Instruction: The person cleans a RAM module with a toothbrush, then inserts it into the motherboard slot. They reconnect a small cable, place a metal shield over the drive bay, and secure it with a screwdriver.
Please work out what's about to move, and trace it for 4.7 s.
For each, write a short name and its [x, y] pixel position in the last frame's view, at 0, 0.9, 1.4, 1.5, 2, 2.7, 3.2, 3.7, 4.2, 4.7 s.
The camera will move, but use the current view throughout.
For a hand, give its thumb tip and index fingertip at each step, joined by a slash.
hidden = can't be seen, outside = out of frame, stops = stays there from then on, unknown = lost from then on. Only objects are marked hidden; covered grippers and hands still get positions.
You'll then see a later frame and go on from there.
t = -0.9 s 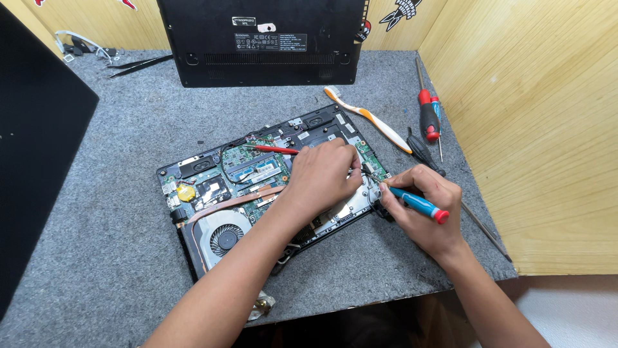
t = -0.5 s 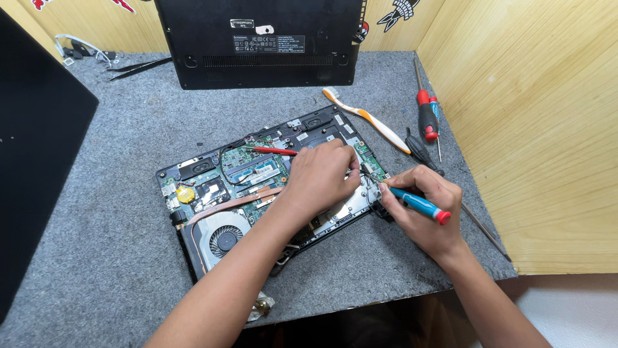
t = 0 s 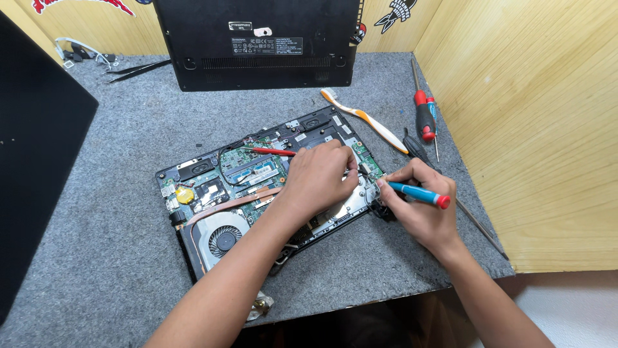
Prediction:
teal screwdriver with red cap: [412, 191] [413, 194] [415, 194] [414, 194] [414, 191] [418, 191] [419, 185] [418, 186] [413, 197] [408, 204]
left hand: [352, 172]/[348, 174] [349, 175]/[346, 162] [354, 171]/[346, 171] [355, 170]/[347, 171] [356, 171]/[348, 173] [353, 171]/[347, 173] [349, 173]/[358, 165] [356, 179]/[357, 181] [352, 183]/[354, 182] [351, 182]/[353, 186]

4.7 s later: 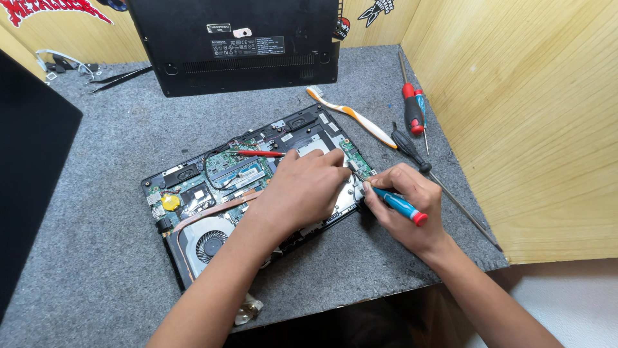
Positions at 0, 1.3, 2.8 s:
teal screwdriver with red cap: [393, 201] [399, 191] [398, 189]
left hand: [336, 181]/[339, 184] [336, 181]/[348, 173] [324, 172]/[331, 165]

